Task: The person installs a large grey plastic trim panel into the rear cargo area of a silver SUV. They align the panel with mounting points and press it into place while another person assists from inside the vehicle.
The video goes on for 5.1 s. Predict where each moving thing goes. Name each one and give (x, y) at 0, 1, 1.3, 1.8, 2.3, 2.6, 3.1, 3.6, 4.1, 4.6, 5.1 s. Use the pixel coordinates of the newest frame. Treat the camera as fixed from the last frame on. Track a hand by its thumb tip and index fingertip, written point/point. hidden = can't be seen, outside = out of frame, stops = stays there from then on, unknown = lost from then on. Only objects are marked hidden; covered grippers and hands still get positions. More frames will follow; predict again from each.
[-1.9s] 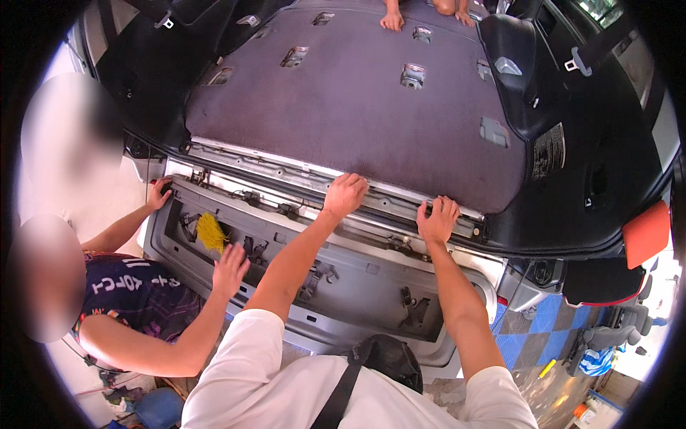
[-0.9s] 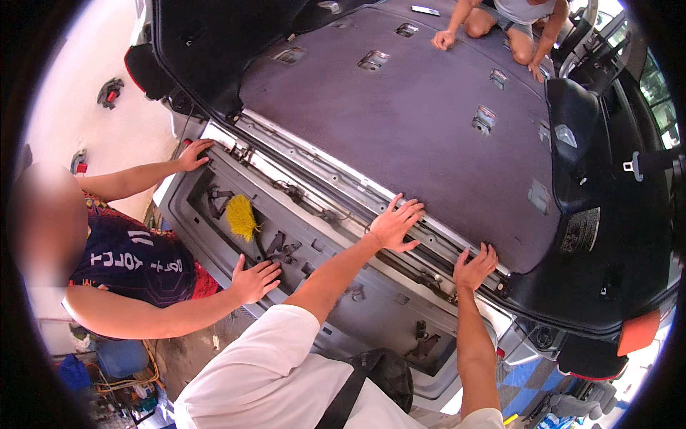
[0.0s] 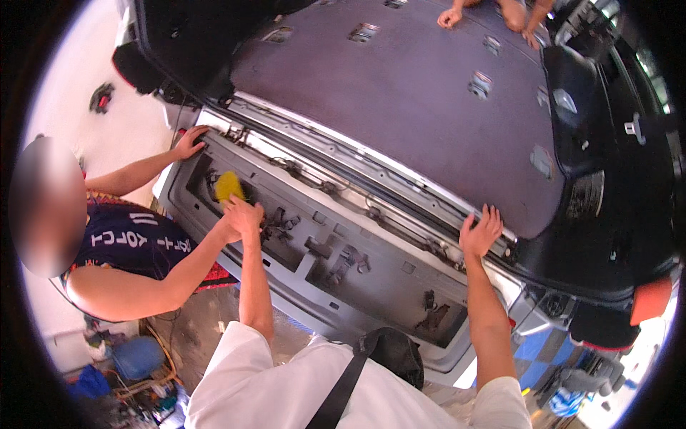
left hand: (258, 214)/(248, 193) (346, 157)/(344, 155) (439, 135)/(436, 130) (447, 207)/(451, 202) (311, 364)/(309, 365) (340, 346)/(333, 346) (322, 322)/(307, 324) (353, 304)/(321, 295) (360, 306)/(326, 295) (357, 305)/(329, 295) (445, 183)/(439, 187)
right hand: (473, 215)/(486, 206) (470, 215)/(483, 206) (469, 215)/(482, 205) (469, 215)/(481, 205) (465, 209)/(476, 199) (465, 216)/(475, 199) (468, 217)/(478, 203) (475, 213)/(489, 208) (463, 220)/(471, 209) (462, 217)/(472, 206) (484, 201)/(476, 208)

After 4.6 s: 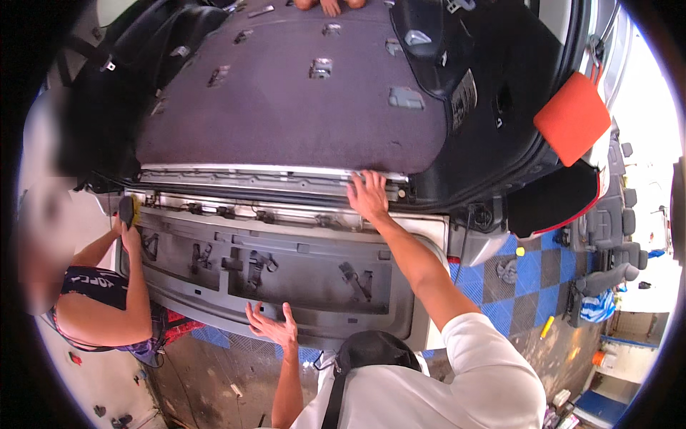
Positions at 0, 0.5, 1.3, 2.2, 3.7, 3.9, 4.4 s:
left hand: (284, 303)/(258, 303) (316, 165)/(319, 172) (345, 182)/(336, 178) (343, 180)/(341, 176) (333, 164)/(334, 160) (336, 171)/(333, 158) (344, 177)/(345, 167)
right hand: (349, 187)/(353, 173) (366, 164)/(365, 174) (362, 171)/(365, 181) (358, 179)/(363, 172) (357, 160)/(361, 161) (357, 161)/(360, 161) (357, 171)/(358, 169)

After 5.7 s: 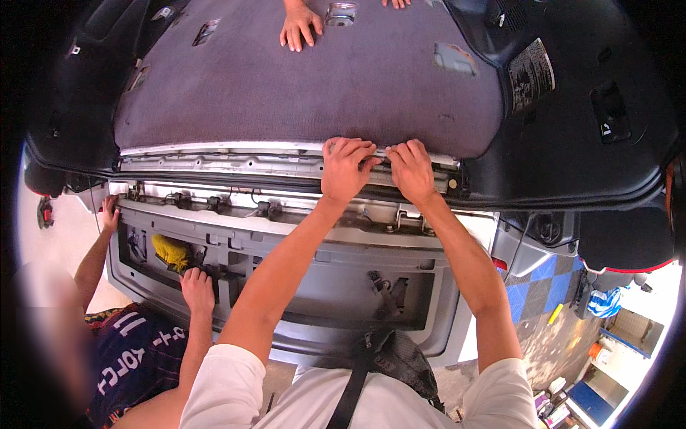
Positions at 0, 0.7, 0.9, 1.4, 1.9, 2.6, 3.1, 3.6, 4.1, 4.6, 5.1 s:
left hand: (376, 158)/(374, 147) (369, 185)/(371, 151) (368, 181)/(371, 150) (366, 184)/(367, 152) (364, 184)/(364, 158) (365, 187)/(362, 166) (364, 187)/(359, 173) (338, 198)/(336, 177) (282, 155)/(281, 148) (292, 157)/(287, 148) (285, 147)/(271, 138)
right hand: (393, 164)/(388, 149) (379, 180)/(389, 154) (381, 181)/(391, 155) (379, 182)/(389, 158) (374, 179)/(386, 157) (381, 171)/(388, 156) (405, 173)/(412, 179) (437, 168)/(447, 154) (439, 169)/(447, 152) (443, 167)/(461, 147) (442, 161)/(455, 152)

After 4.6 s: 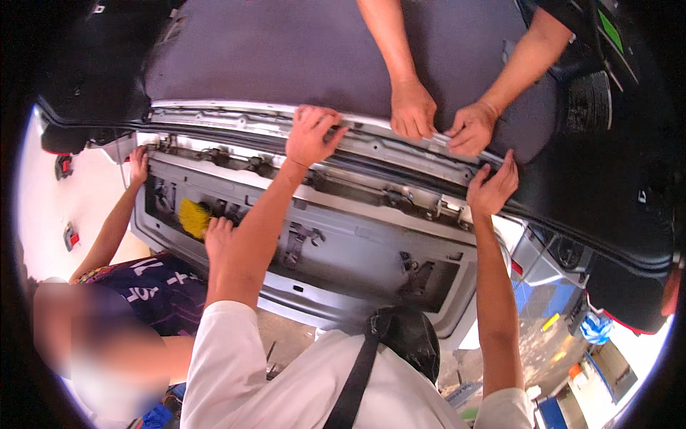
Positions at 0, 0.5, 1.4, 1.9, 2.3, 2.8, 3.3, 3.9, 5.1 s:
left hand: (343, 128)/(339, 118) (337, 116)/(324, 106) (336, 270)/(321, 252) (342, 279)/(323, 251) stops
right hand: (488, 165)/(509, 151) (488, 160)/(503, 154) (446, 291)/(465, 285) stops

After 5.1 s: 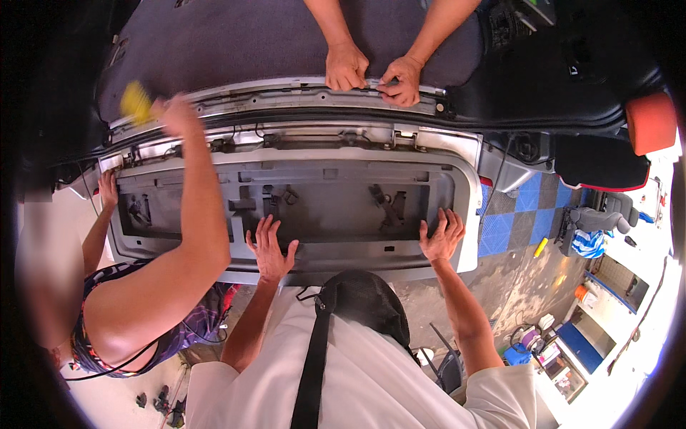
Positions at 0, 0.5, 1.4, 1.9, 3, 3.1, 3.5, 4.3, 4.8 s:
right hand: (424, 224)/(441, 210) (426, 223)/(442, 210) (427, 220)/(443, 207) (427, 219)/(444, 205) (426, 219)/(442, 206) (426, 219)/(443, 206) (419, 221)/(438, 206) (405, 204)/(424, 193) (451, 244)/(459, 234)

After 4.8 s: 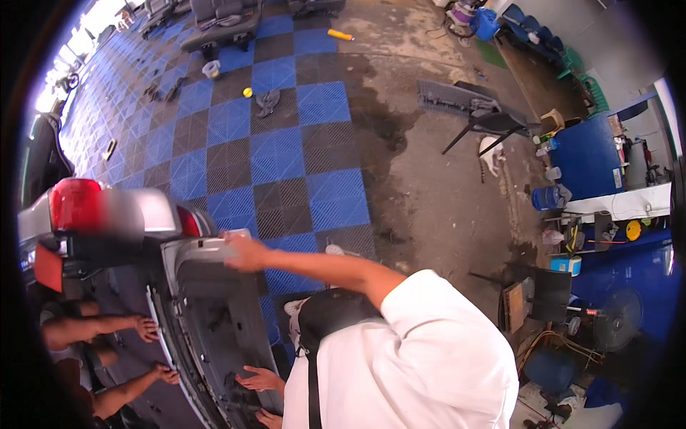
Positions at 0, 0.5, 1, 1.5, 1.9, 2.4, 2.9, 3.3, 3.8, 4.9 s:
long grey plastic trim panel: (463, 102) (463, 102) (463, 102) (463, 102) (463, 102) (479, 113) (477, 120) (476, 110) (438, 84) (494, 77)
grey cloth: (483, 108) (483, 108) (483, 108) (483, 108) (483, 108) (488, 128) (491, 136) (502, 136) (485, 134) hidden
left hand: (241, 365)/(234, 373) (287, 281)/(270, 283) (343, 177)/(337, 174) (438, 101)/(433, 99) (465, 104)/(461, 96) (461, 108)/(457, 100) (465, 109)/(454, 109) (460, 88)/(450, 87) (434, 55)/(427, 52) (464, 107)/(461, 118)
right hand: (231, 264)/(229, 248) (410, 103)/(408, 109) (450, 187)/(448, 191) (489, 146)/(490, 149) (496, 113)/(495, 121) (487, 118)/(492, 142) (491, 133)/(491, 141) (503, 133)/(501, 139) (482, 120)/(482, 139) (460, 48)/(440, 50)

